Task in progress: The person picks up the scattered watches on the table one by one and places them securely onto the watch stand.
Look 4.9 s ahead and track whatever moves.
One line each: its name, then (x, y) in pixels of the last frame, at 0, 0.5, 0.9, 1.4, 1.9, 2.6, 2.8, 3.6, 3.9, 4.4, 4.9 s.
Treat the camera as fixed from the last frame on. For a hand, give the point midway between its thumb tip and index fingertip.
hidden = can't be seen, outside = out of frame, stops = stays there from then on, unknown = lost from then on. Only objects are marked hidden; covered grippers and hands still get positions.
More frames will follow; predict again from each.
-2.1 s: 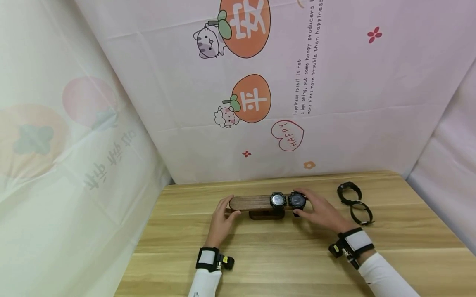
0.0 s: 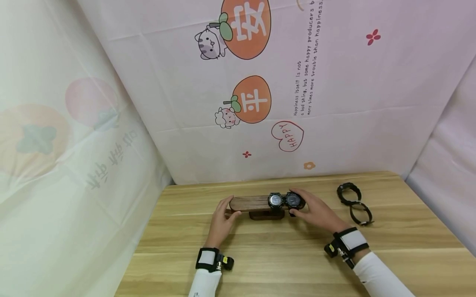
slim black watch with round glossy face: (361, 214) (361, 214) (361, 214) (361, 214) (361, 214) (361, 214) (361, 214) (360, 215) (358, 217) (352, 220) (342, 223)
left hand: (242, 203) (241, 204) (239, 206) (239, 219) (244, 230) (250, 234) (251, 235) stops
right hand: (294, 199) (298, 198) (310, 199) (331, 203) (355, 206) (374, 209) (374, 209) (371, 211) (370, 212) (364, 214) (352, 217)

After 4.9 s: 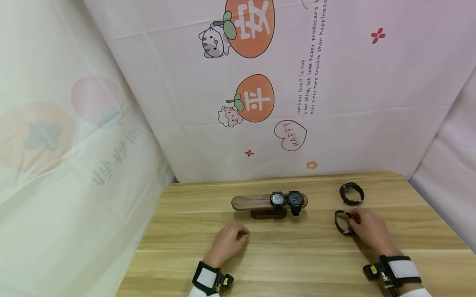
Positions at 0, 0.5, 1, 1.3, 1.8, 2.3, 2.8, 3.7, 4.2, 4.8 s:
slim black watch with round glossy face: (344, 223) (334, 227) (325, 230) (320, 231) (312, 233) (302, 234) (294, 234) (288, 231) (286, 227) (284, 222)
left hand: (253, 236) (254, 236) (257, 237) (260, 238) (267, 233) (273, 227) (278, 223) (287, 219) stops
right hand: (354, 217) (343, 221) (334, 223) (329, 224) (320, 226) (311, 227) (303, 226) (296, 220) (294, 217) (292, 219)

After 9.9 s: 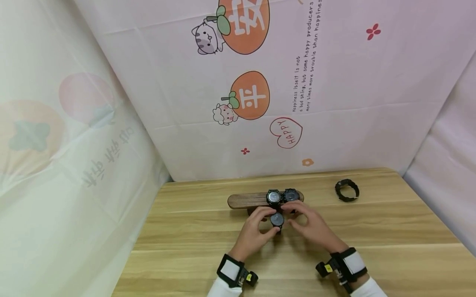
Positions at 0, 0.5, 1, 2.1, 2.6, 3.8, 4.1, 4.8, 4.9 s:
slim black watch with round glossy face: (277, 220) (277, 221) (277, 221) (276, 221) (270, 220) (254, 217) (250, 217) (242, 217) (241, 217)
left hand: (282, 220) (282, 220) (283, 221) (281, 220) (276, 220) (260, 218) (256, 217) (248, 217) (247, 217)
right hand: (290, 214) (301, 201) stops

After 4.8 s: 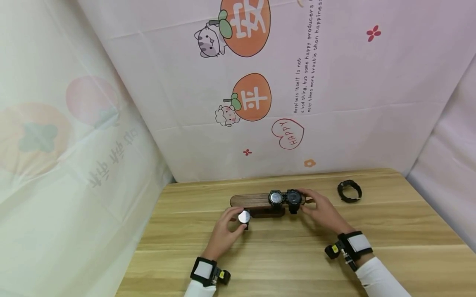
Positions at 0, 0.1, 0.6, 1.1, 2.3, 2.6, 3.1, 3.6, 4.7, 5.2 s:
slim black watch with round glossy face: (244, 217) (243, 217) (239, 217) (235, 216) (230, 212) (229, 211) (227, 209) (226, 206) (231, 203) (233, 202)
left hand: (250, 217) (249, 218) (245, 217) (240, 216) (236, 212) (235, 211) (233, 209) (231, 206) (236, 202) (239, 202)

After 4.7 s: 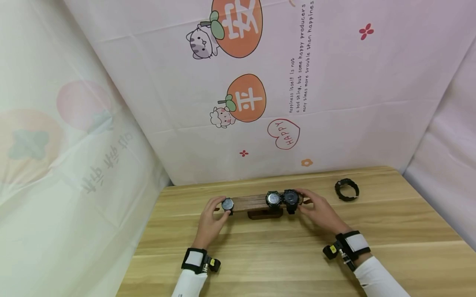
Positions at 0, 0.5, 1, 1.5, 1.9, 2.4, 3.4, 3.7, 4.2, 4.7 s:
slim black watch with round glossy face: (228, 205) (230, 204) (232, 203) (233, 204) (234, 203) (238, 202) (245, 201) (248, 202) stops
left hand: (233, 204) (236, 204) (237, 203) (238, 203) (240, 203) (244, 203) (251, 202) (253, 202) stops

